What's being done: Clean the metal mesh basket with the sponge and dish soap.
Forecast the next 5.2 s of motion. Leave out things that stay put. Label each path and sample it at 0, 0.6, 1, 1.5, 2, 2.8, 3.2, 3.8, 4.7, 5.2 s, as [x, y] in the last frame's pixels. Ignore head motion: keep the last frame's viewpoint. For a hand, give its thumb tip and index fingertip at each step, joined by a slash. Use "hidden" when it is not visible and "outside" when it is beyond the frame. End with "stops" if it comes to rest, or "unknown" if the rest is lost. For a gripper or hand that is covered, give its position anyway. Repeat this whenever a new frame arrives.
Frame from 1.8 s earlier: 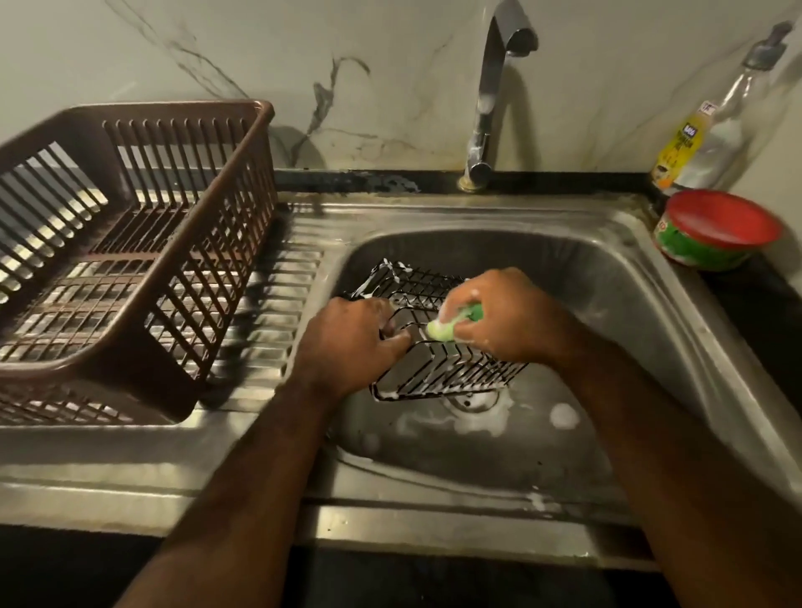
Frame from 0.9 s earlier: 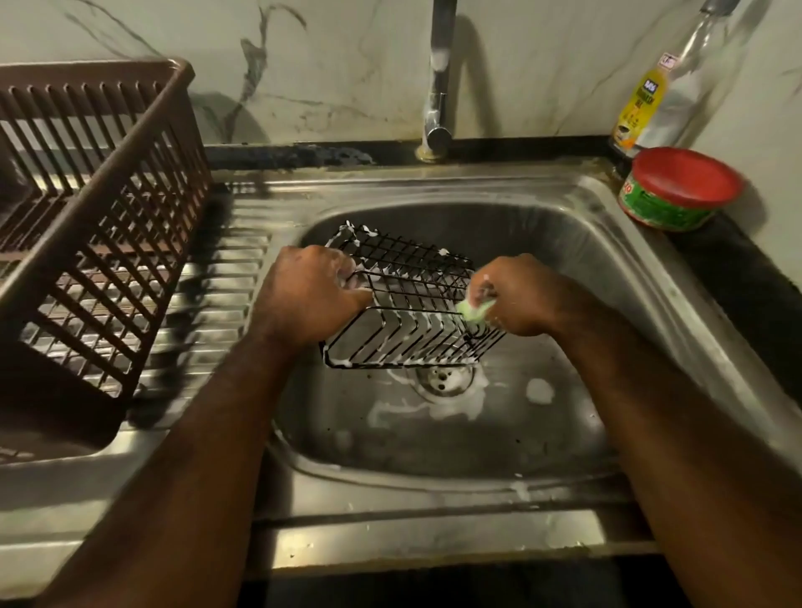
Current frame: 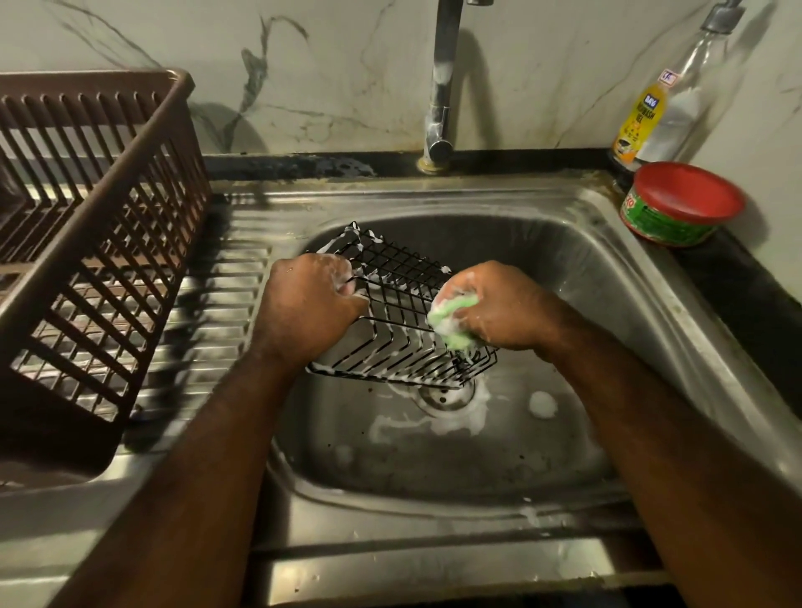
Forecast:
green sponge: [452, 320] [470, 328] [470, 317] [480, 319] [503, 308] [497, 327] [501, 333] [450, 256] [389, 298] [403, 295]
left hand: [355, 288]/[336, 304] [361, 292]/[352, 297] [358, 287]/[356, 289] [353, 285]/[350, 290] [353, 293]/[352, 298] [349, 295]/[347, 298] stops
right hand: [450, 326]/[436, 314] [476, 338]/[458, 320] [469, 331]/[460, 305] [477, 321]/[467, 315] [509, 305]/[499, 293] [505, 313]/[493, 318] [505, 323]/[497, 328] [464, 263]/[448, 236] [411, 311]/[380, 300] [422, 294]/[397, 286]

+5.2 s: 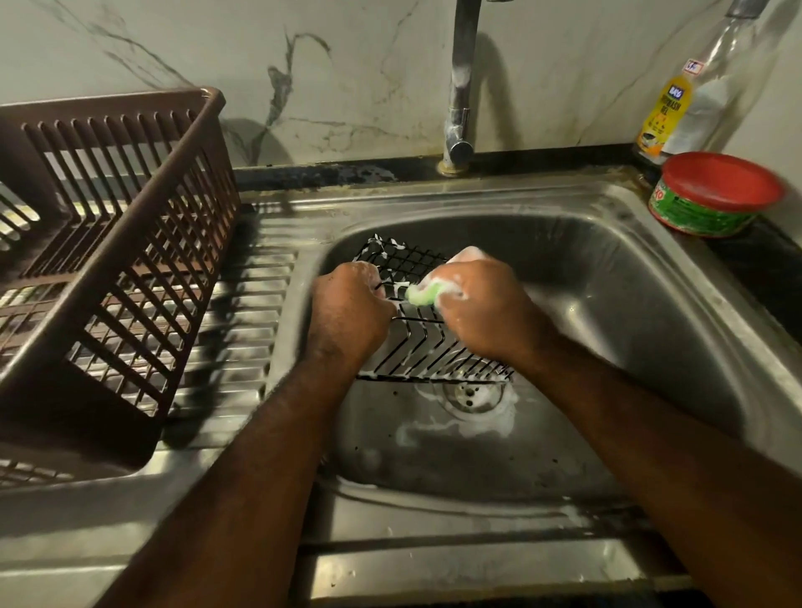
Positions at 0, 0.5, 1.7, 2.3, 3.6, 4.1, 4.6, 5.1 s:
green sponge: [429, 293] [445, 286] [458, 300] [492, 270] [480, 301] [477, 304] [485, 298] [482, 307]
right hand: [448, 292]/[422, 285] [452, 290]/[440, 278] [470, 315]/[446, 290] [502, 280]/[489, 281] [491, 319]/[472, 295] [491, 319]/[477, 322] [487, 289]/[500, 313] [489, 319]/[501, 331]

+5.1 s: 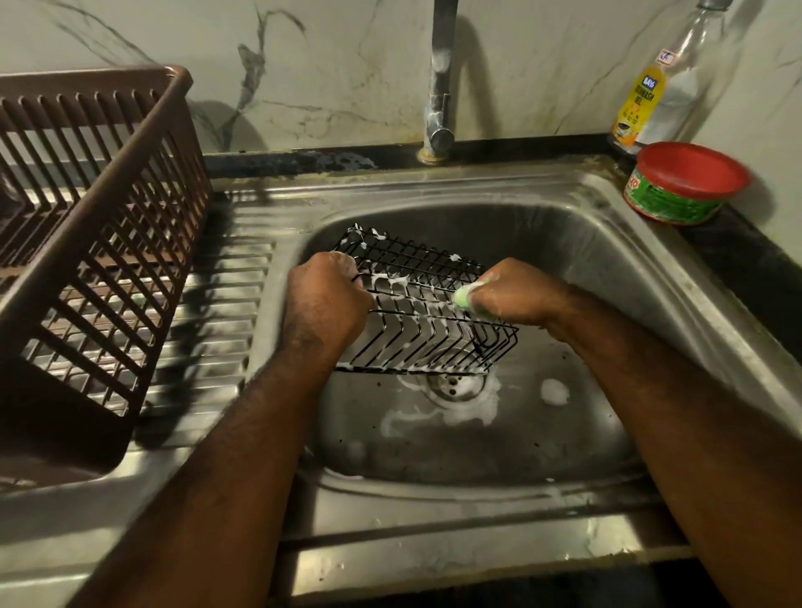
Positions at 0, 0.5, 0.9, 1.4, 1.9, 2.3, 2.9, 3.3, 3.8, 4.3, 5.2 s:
black wire mesh basket: [416, 306] [417, 307] [417, 306] [416, 306] [417, 306] [414, 306] [416, 308] [426, 308] [418, 311] [440, 301] [422, 304]
green sponge: [465, 296] [488, 266] [478, 285] [475, 297] [495, 294] [490, 305] [442, 280] [488, 272] [398, 241] [478, 245] [401, 232]
left hand: [351, 287]/[357, 293] [352, 293]/[351, 298] [353, 292]/[355, 295] [352, 291]/[350, 296] [351, 291]/[354, 296] [348, 288]/[353, 293] [360, 295]/[363, 298] [361, 292]/[365, 300] [377, 292]/[377, 295] [409, 295]/[401, 244] [395, 287]/[390, 246]
right hand: [471, 307]/[484, 319] [503, 260]/[495, 269] [485, 300]/[485, 279] [481, 314]/[488, 313] [502, 311]/[490, 302] [500, 320]/[498, 319] [452, 294]/[443, 281] [497, 290]/[495, 278] [409, 252]/[409, 272] [486, 245]/[477, 259] [419, 242]/[403, 253]

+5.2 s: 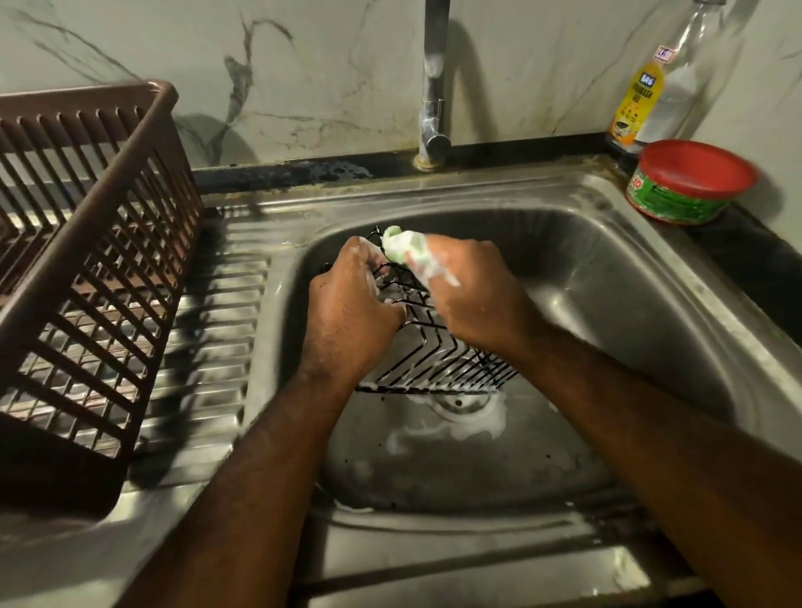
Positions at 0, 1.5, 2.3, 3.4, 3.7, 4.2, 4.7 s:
black wire mesh basket: [426, 320] [427, 332] [455, 281] [406, 270] [406, 250] [371, 231] [351, 234]
green sponge: [401, 246] [412, 265] [471, 244] [408, 257] [393, 291] [408, 366] [391, 368]
left hand: [396, 302]/[390, 261] [360, 273]/[351, 260] [372, 221]/[376, 219] [351, 239]/[341, 243] [363, 239]/[341, 229] [344, 229]/[284, 234] [320, 224]/[279, 230]
right hand: [421, 255]/[404, 268] [424, 336]/[403, 243] [502, 219]/[469, 233] [426, 266]/[414, 239] [393, 310]/[385, 302] [407, 384]/[396, 380] [385, 388]/[381, 378]

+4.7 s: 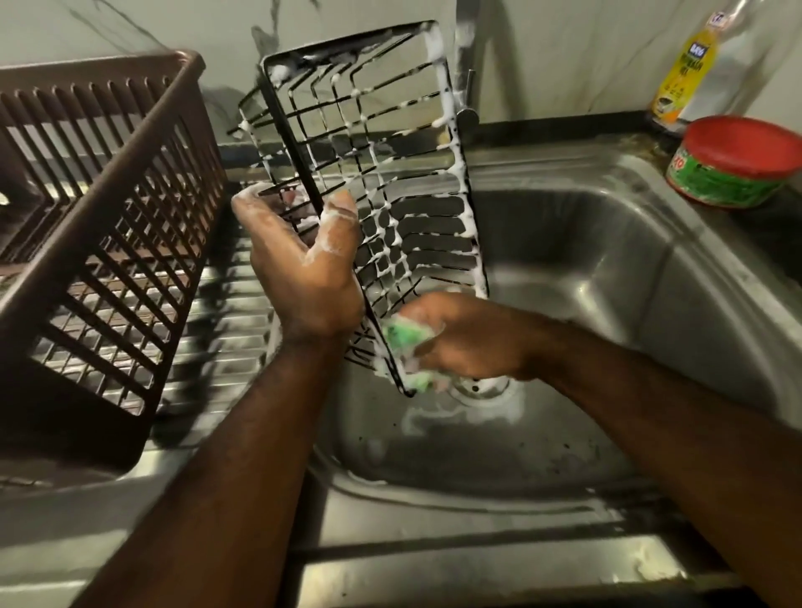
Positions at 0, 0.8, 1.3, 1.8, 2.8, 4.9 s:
black wire mesh basket: [373, 207] [447, 308] [434, 304] [438, 274] [449, 268] [394, 227]
green sponge: [410, 346] [491, 193] [407, 217] [379, 355] [421, 351] [398, 319]
left hand: [343, 192]/[301, 202] [448, 233]/[366, 178] [430, 212]/[378, 192] [388, 192]/[360, 191] [389, 199]/[366, 193] [322, 162]/[272, 162]
right hand: [403, 366]/[399, 356] [490, 228]/[483, 190] [425, 242]/[408, 219] [407, 347]/[420, 365] [442, 351]/[409, 340] [386, 308]/[382, 307]

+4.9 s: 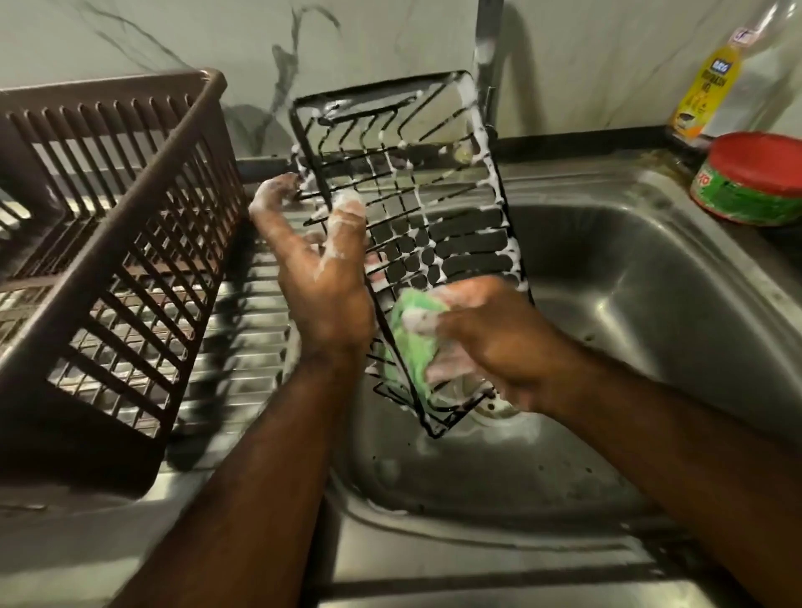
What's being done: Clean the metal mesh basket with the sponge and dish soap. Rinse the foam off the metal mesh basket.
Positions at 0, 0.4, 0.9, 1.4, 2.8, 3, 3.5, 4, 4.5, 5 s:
black wire mesh basket: [414, 244] [469, 317] [447, 308] [443, 297] [455, 281] [451, 283] [441, 288] [426, 280] [414, 268] [416, 265]
green sponge: [416, 338] [433, 266] [490, 232] [506, 151] [722, 142] [768, 131] outside stops
left hand: [343, 180]/[291, 179] [491, 278]/[421, 183] [471, 276]/[391, 184] [447, 241]/[381, 179] [381, 207]/[346, 184] [370, 210]/[343, 192] [377, 205]/[338, 192] [363, 203]/[320, 201] [357, 197]/[310, 200] [374, 198]/[320, 193]
right hand: [404, 326]/[400, 325] [465, 281]/[458, 280] [506, 218]/[477, 218] [538, 191]/[523, 150] [763, 161]/[770, 123] [797, 149]/[799, 121] [726, 158]/outside [600, 179]/[635, 107] [506, 166]/[512, 102] [469, 144]/[457, 103]

